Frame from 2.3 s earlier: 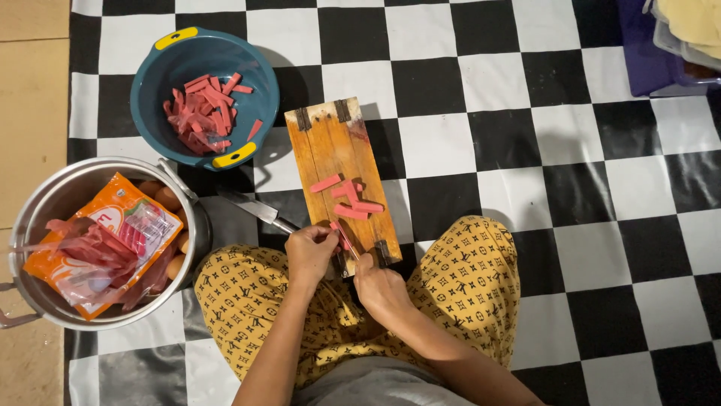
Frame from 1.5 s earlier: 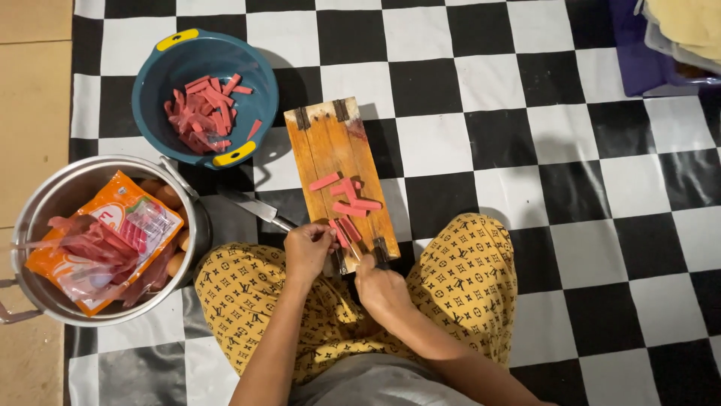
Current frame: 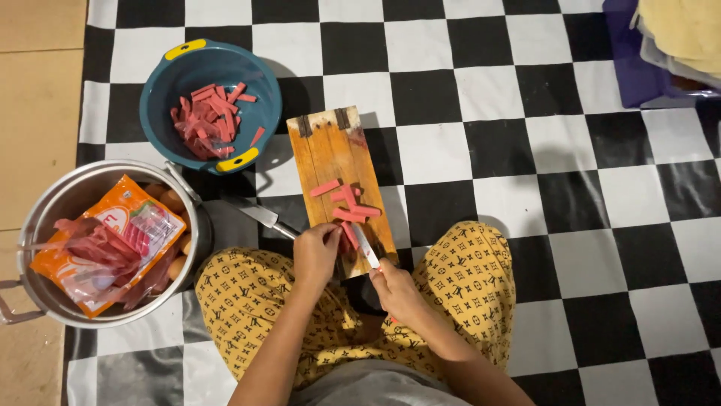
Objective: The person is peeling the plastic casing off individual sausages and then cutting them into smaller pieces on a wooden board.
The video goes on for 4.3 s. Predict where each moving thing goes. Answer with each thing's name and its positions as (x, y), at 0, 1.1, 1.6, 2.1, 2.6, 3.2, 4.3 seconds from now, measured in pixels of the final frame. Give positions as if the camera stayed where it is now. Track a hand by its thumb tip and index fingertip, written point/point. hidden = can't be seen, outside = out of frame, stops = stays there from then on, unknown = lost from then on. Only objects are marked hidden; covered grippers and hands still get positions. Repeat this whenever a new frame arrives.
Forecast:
red-handled knife: (372, 259) (367, 255) (365, 257) (360, 251) stops
pink sausage piece: (349, 215) (342, 210) (339, 231) stops
left hand: (339, 231)/(339, 230) (333, 215)/(331, 210) (337, 234)/(334, 234) (342, 233)/(342, 238) (339, 234)/(339, 236) stops
right hand: (374, 273)/(378, 284) (371, 273)/(372, 276) (364, 270)/(371, 276) (356, 273)/(366, 270) (357, 274)/(365, 269) (356, 268)/(365, 259) (355, 269)/(362, 261)

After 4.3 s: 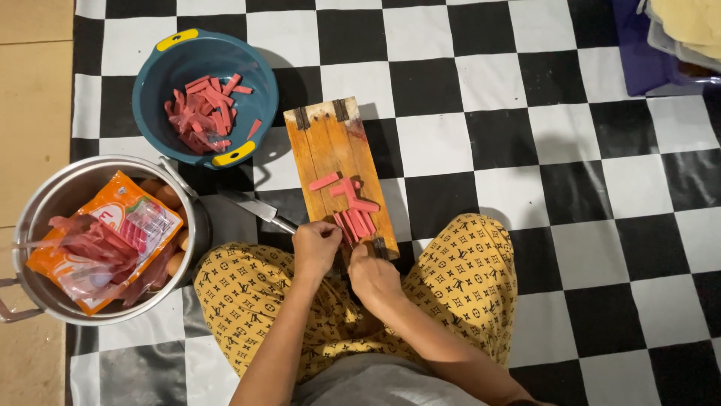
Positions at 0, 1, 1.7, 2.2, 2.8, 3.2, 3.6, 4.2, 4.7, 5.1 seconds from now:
red-handled knife: (356, 248) (370, 255) (365, 250) (361, 251) (356, 254) (356, 256) (354, 255) (356, 255) (353, 256) (349, 253)
pink sausage piece: (364, 205) hidden (341, 226) stops
left hand: (336, 231)/(337, 229) (371, 205)/(370, 206) (339, 225)/(329, 226) (341, 226)/(332, 228) (332, 233)/(333, 232) stops
right hand: (354, 263)/(362, 255) (366, 268)/(374, 264) (362, 265)/(370, 267) (355, 264)/(364, 273) (351, 267)/(362, 266) (349, 269)/(360, 267) (351, 270)/(360, 264) (359, 274)/(367, 261) (352, 275)/(359, 266) (349, 269)/(357, 261)

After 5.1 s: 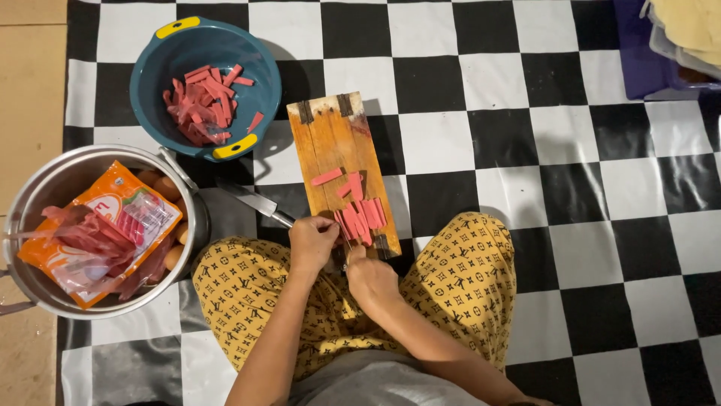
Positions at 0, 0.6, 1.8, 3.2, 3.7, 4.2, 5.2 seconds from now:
red-handled knife: (351, 248) (364, 247) (367, 247) (359, 253) (356, 247) stops
pink sausage piece: (341, 224) (344, 218) (356, 214) hidden hidden hidden hidden
pink sausage piece: (355, 186) (355, 186) (343, 220) stops
right hand: (351, 265)/(360, 257) (364, 259)/(365, 270) (361, 257)/(370, 260) (360, 272)/(369, 261) (354, 261)/(362, 264) (352, 261)/(361, 260) (362, 260)/(371, 267)

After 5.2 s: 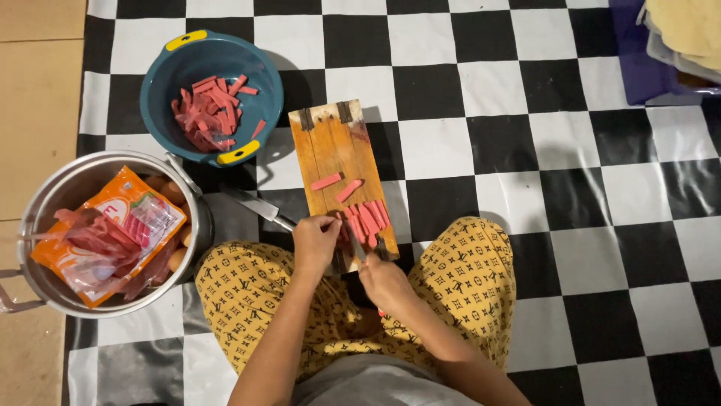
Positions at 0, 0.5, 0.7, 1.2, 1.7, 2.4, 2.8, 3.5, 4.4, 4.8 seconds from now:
red-handled knife: (360, 254) (381, 246) (375, 246) (361, 253) (357, 250) (352, 250) (352, 251) (352, 252) (361, 255) (367, 249)
pink sausage piece: (349, 191) (356, 185) (343, 183) (330, 218) (340, 227) (339, 229) (340, 228) (339, 229) (341, 227) (345, 226)
left hand: (337, 223)/(335, 221) (356, 193)/(351, 190) (348, 189)/(341, 184) (344, 224)/(325, 218) (334, 227)/(335, 230) (333, 229)/(333, 231) (334, 227)/(335, 227) (334, 230)/(330, 228) (333, 227)/(334, 225) (327, 199)/(329, 197)
right hand: (361, 266)/(370, 274) (382, 249)/(381, 266) (376, 255)/(373, 269) (360, 264)/(367, 271) (356, 263)/(362, 265) (353, 266)/(360, 259) (354, 266)/(360, 258) (346, 268)/(357, 257) (360, 269)/(365, 273) (366, 261)/(367, 273)

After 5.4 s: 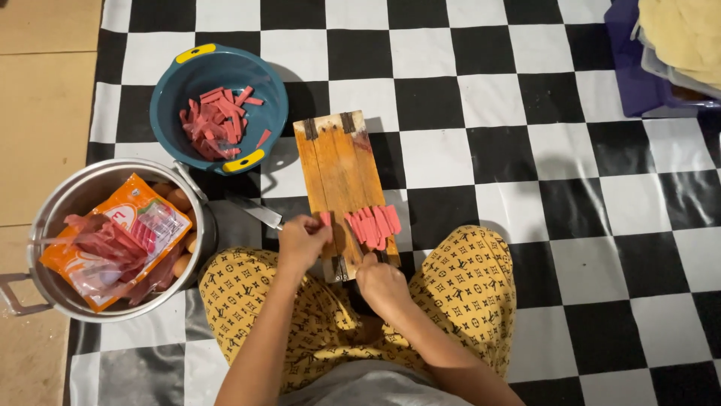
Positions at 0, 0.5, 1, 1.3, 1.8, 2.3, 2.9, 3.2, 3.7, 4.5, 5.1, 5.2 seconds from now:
red-handled knife: (363, 253) (355, 255) (352, 257) (353, 253) (353, 260) (350, 256) (356, 261) (405, 231) (387, 217) (385, 177) (425, 163) (442, 186)
pink sausage piece: (326, 221) (337, 236) (336, 237) (338, 237) (337, 236) (336, 236) (335, 237) hidden hidden hidden hidden hidden
bunch of pink sausage strips: (370, 227) (370, 227) (370, 227) (370, 227) (370, 227) (370, 227) (370, 227) (370, 227) (376, 225) (369, 189) (218, 125) (218, 125)
left hand: (330, 231)/(320, 230) (335, 238)/(334, 241) (335, 240)/(335, 243) (334, 238)/(334, 239) (333, 238)/(333, 239) (332, 238)/(334, 239) (332, 238)/(331, 237) (335, 239)/(335, 231) (380, 238)/(362, 221) (368, 194)/(360, 186) (242, 208)/(240, 194) (276, 229)/(276, 218)
right hand: (362, 269)/(370, 270) (350, 269)/(359, 277) (349, 273)/(357, 275) (352, 267)/(358, 264) (353, 275)/(360, 274) (351, 268)/(357, 267) (360, 274)/(362, 287) (394, 240)/(396, 248) (382, 224)/(383, 212) (381, 185)/(381, 173) (412, 169)/(413, 157) (430, 195)/(431, 191)

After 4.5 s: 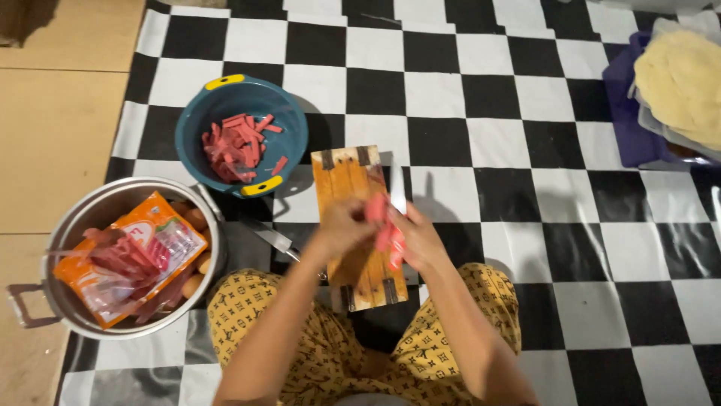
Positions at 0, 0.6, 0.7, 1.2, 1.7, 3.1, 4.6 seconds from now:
red-handled knife: (398, 208) (436, 197) (451, 220) (411, 244) (404, 190) (390, 223) (385, 246)
bunch of pink sausage strips: (379, 218) (238, 146) stops
small pink sausage slice: (406, 251) (406, 251) (406, 251) (413, 253) (360, 208) hidden hidden
clear pinkish plastic sausage casing: (230, 162) hidden hidden hidden hidden (190, 107) (129, 240)
left hand: (382, 222)/(374, 215) (261, 227)/(261, 214) (290, 250)/(291, 239) (292, 244)/(294, 236) (289, 251)/(288, 238) (168, 109)/(169, 112) (100, 227)/(103, 232)
right hand: (394, 214)/(394, 203) (423, 201)/(424, 191) (438, 228)/(440, 224) (414, 255)/(413, 249) (384, 199)/(394, 203) (376, 230)/(374, 227) (373, 254)/(372, 250)

